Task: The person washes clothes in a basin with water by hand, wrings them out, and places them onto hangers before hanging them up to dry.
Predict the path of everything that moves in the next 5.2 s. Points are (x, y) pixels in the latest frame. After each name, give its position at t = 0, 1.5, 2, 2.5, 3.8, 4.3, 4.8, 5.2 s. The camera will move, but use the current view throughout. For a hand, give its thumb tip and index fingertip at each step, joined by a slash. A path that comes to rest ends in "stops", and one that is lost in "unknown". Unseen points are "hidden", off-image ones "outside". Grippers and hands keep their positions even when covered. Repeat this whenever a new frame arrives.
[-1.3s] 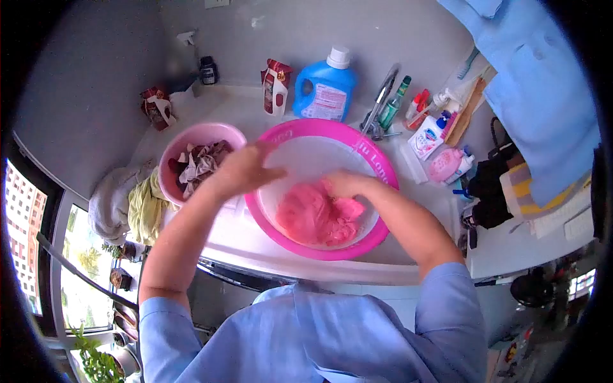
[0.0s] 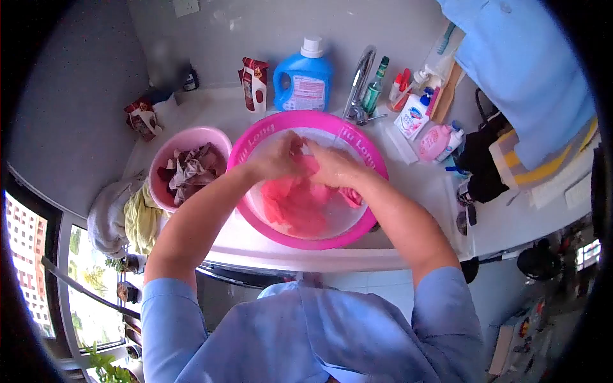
pink polo shirt: (299, 196) (302, 186) (324, 108) (301, 199) (321, 86) (301, 117) (308, 120) (329, 124)
left hand: (307, 172)/(303, 145) (305, 187)/(307, 161) (321, 161)/(322, 115) (299, 195)/(292, 173) (313, 122)/(305, 105) (299, 89)/(296, 72) (300, 100)/(304, 79) (317, 115)/(324, 87)
right hand: (309, 178)/(305, 141) (309, 160)/(305, 150) (337, 63)/(322, 43) (309, 186)/(302, 165) (358, 37)/(351, 15) (374, 119)/(375, 118) (366, 110)/(367, 94) (325, 128)/(330, 78)

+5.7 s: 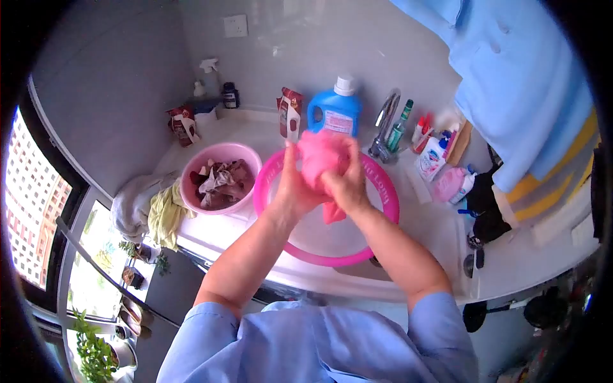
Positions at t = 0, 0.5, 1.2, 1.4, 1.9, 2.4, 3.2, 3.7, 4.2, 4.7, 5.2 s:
pink polo shirt: (323, 163) (312, 162) (324, 196) (324, 201) (320, 197) (331, 174) (342, 182) (346, 186) (348, 185) (352, 201) (343, 200)
left hand: (284, 141)/(330, 149) (281, 140)/(310, 130) (328, 171)/(338, 181) (343, 187)/(343, 184) (337, 198)/(337, 185) (315, 157)/(323, 172) (346, 168)/(335, 165) (351, 181)/(350, 175) (348, 199)/(348, 192) (347, 225)/(350, 221) (358, 242)/(359, 236)
right hand: (323, 171)/(331, 138) (371, 151)/(345, 149) (328, 147)/(322, 154) (316, 164)/(321, 164) (322, 181)/(309, 162) (339, 164)/(343, 148) (356, 158)/(340, 160) (343, 167)/(330, 165) (353, 155)/(317, 171) (337, 181)/(324, 192) (332, 196)/(322, 204)

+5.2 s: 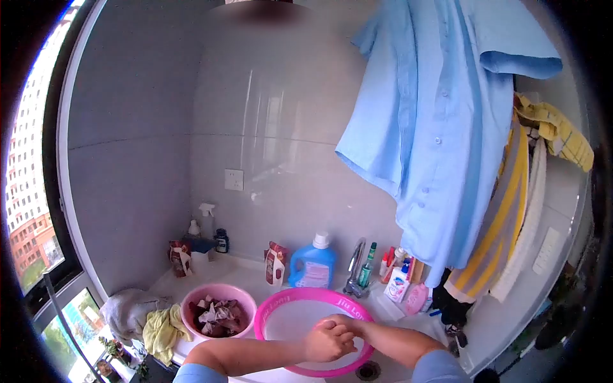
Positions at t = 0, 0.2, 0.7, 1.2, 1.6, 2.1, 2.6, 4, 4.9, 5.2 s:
pink polo shirt: (330, 327) (329, 326) (319, 332) (325, 338) (304, 381) hidden hidden hidden hidden hidden
left hand: (348, 351)/(348, 347) (346, 351)/(349, 348) (340, 357)/(341, 352) (326, 355)/(323, 341) (278, 380)/(262, 349) unknown
right hand: (320, 326)/(313, 333) (320, 325)/(314, 332) (316, 329)/(311, 336) (317, 319)/(308, 324) outside/(324, 360) outside outside unknown

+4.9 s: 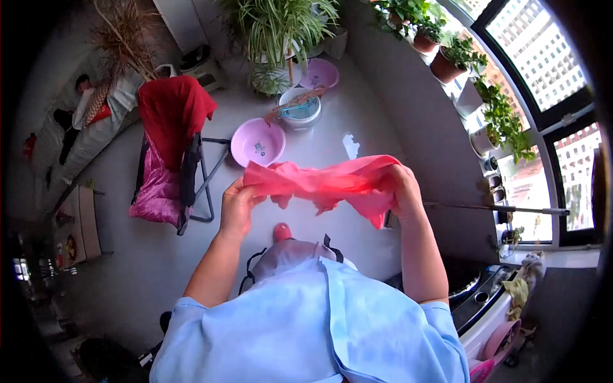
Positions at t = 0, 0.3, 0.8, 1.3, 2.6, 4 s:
pink polo shirt: (326, 187) (290, 168) (255, 143) (229, 145) (227, 110) (219, 50)
light blue clothes hanger: hidden hidden hidden hidden (309, 83) (275, 27)
left hand: (254, 183)/(257, 178) (235, 185)/(230, 173) (226, 157)/(234, 152) (212, 142)/(217, 153) (198, 95)/(200, 108) (208, 1)/(206, 15)
right hand: (388, 166)/(378, 164) (328, 129)/(320, 128) (272, 121)/(271, 120) (294, 117)/(292, 119) (313, 88)/(310, 91) (247, 76)/(265, 63)

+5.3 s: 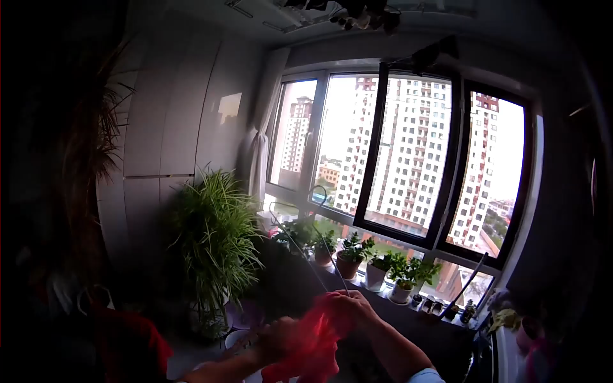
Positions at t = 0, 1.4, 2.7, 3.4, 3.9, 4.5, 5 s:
pink polo shirt: (311, 340) (270, 310) (299, 298) (304, 290) (290, 286) (295, 313) (341, 329)
light blue clothes hanger: (314, 239) (331, 266) (334, 274) (352, 257) (337, 248) (301, 275) (330, 293)
left hand: (301, 346)/(295, 326) (287, 260)/(287, 263) (320, 252)/(321, 252) (315, 232)/(301, 234) (295, 235)/(286, 241) (266, 270)/(257, 272) (298, 300)/(292, 304)
right hand: (334, 296)/(325, 299) (366, 315)/(366, 301) (364, 323)/(350, 325) (367, 321)/(353, 321) (313, 324)/(312, 326) (358, 292)/(349, 296) (390, 304)/(394, 292)

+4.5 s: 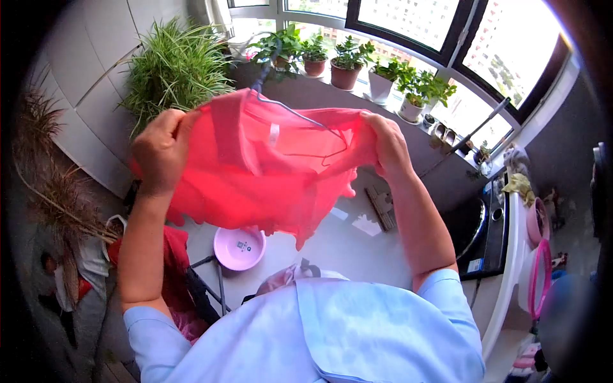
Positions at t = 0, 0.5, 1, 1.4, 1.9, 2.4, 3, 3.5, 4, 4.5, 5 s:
pink polo shirt: (263, 168) (345, 181) (448, 182) (503, 191) (542, 180) (549, 160) (572, 178) hidden hidden hidden hidden
light blue clothes hanger: (261, 99) (319, 119) (464, 90) (529, 123) (552, 138) (567, 139) hidden hidden hidden hidden hidden
left hand: (195, 112)/(185, 122) (265, 143)/(257, 151) (407, 83)/(401, 84) (490, 104)/(486, 105) (525, 115)/(524, 116) (547, 117)/(546, 115) (575, 131)/(574, 131) (561, 192)/(563, 194) (562, 240)/(565, 245) (587, 208)/(595, 205) unknown
right hand: (366, 114)/(353, 121) (428, 146)/(432, 122) (509, 173)/(510, 167) (554, 216)/(543, 208) (568, 210)/(563, 205) (569, 203)/(564, 194) (596, 212)/(589, 206) unknown

